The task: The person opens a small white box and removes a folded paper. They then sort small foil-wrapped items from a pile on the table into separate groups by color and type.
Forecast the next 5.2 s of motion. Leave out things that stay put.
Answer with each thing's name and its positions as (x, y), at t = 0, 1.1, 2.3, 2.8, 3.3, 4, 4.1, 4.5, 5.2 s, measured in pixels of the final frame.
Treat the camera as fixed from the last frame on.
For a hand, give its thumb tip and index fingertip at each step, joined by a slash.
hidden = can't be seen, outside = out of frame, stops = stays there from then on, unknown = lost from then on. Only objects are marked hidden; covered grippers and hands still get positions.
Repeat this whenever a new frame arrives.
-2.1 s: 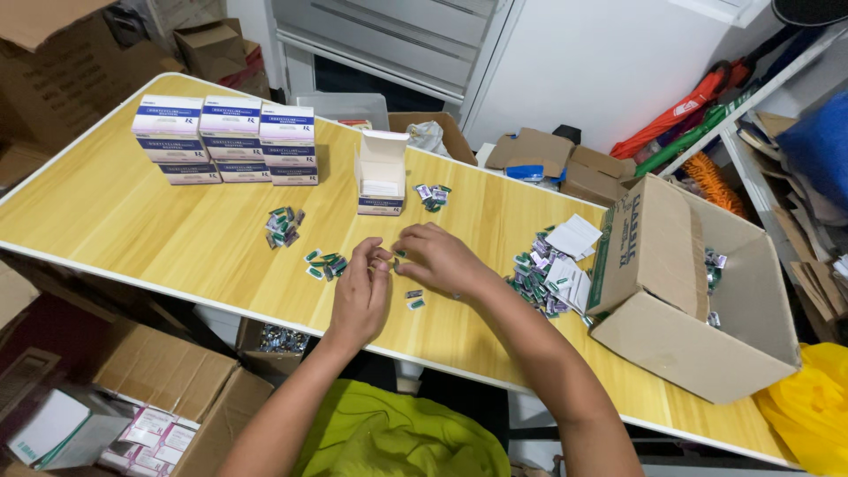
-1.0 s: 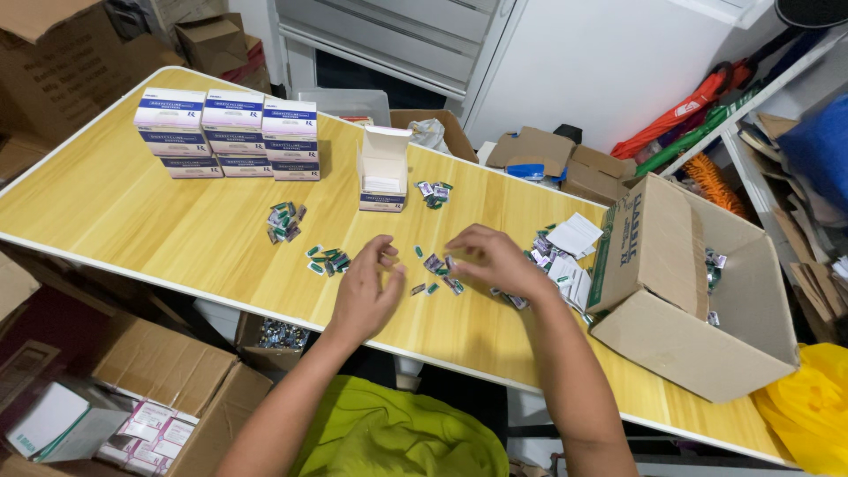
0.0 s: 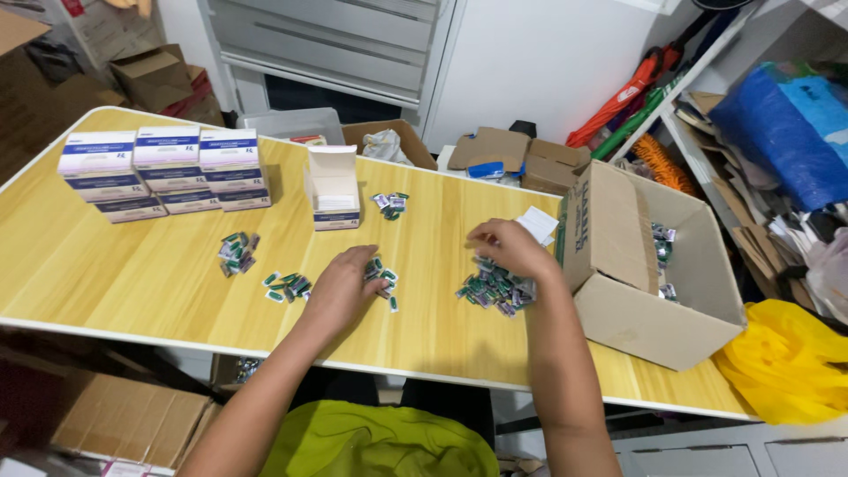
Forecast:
small purple foil packet: hidden hidden (443, 234) (442, 232) (443, 248) stops
left hand: (385, 284)/(373, 247) (469, 261)/(467, 253) (426, 254)/(428, 253) (420, 250)/(423, 250) (422, 249)/(427, 243) (446, 242)/(436, 241) stops
right hand: (470, 256)/(464, 240) (493, 256)/(488, 244) (487, 258)/(483, 248) (455, 236)/(447, 226) (458, 252)/(451, 241) (468, 243)/(465, 239) (477, 248)/(472, 242) (475, 273)/(471, 264) (506, 283)/(498, 270)

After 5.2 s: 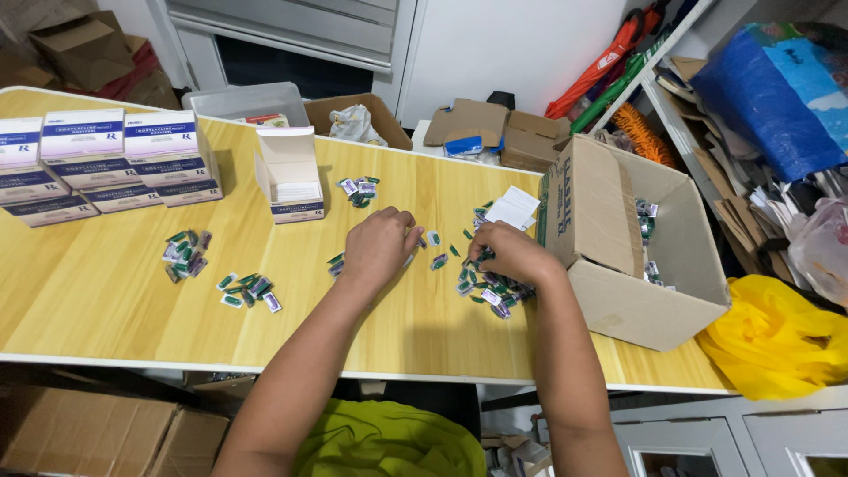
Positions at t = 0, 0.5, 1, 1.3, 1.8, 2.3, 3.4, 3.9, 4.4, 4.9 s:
right hand: (484, 273)/(475, 259) (472, 264)/(466, 254) (465, 243)/(456, 238) (476, 251)/(476, 251) (482, 279)/(479, 273) (454, 246)/(448, 238) (450, 236)/(450, 229) (436, 223)/(436, 215) (419, 232)/(419, 228) (421, 239)/(420, 234)

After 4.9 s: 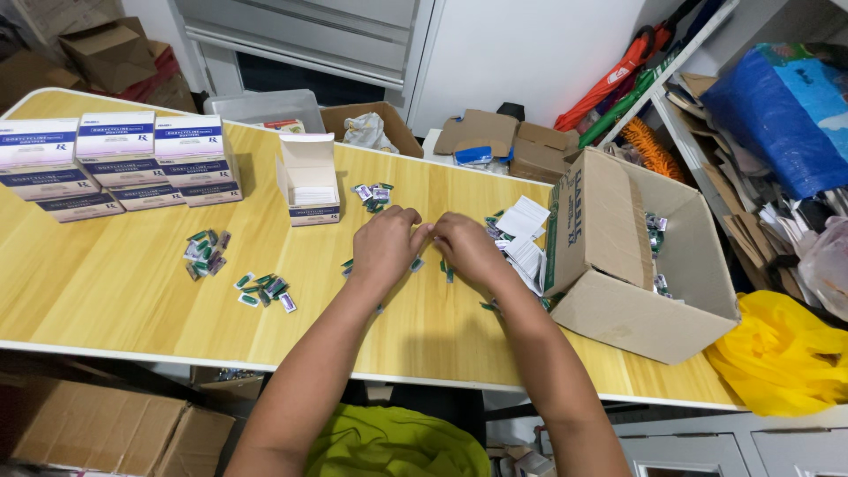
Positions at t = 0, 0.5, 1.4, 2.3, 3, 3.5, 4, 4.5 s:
right hand: (432, 244)/(431, 239) (451, 257)/(444, 248) (441, 249)/(432, 233) (451, 240)/(439, 229) (445, 252)/(440, 244) (458, 235)/(446, 222) (461, 233)/(455, 223) (443, 246)/(443, 237)

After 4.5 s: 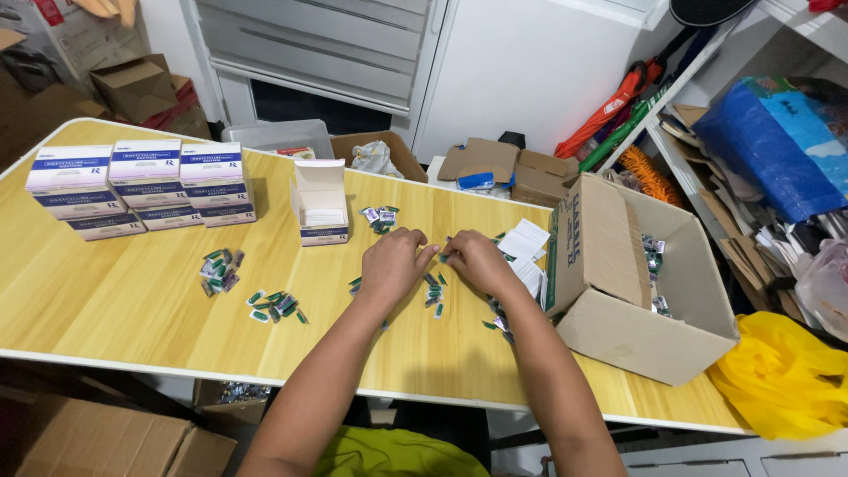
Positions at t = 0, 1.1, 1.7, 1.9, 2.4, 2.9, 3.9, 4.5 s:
bunch of green and purple foil packets: (443, 261) (453, 246) (448, 258) (449, 263) (443, 270) (439, 280) stops
left hand: (436, 249)/(421, 246) (436, 247)/(420, 244) (396, 276)/(385, 268) (377, 308)/(367, 296) (355, 322)/(348, 309) (348, 328)/(338, 312) stops
right hand: (447, 264)/(447, 255) (441, 297)/(438, 286) (464, 248)/(451, 232) (464, 255)/(447, 244) (458, 259)/(442, 253) (480, 256)/(475, 251) (471, 256)/(464, 250) (441, 315)/(438, 258)

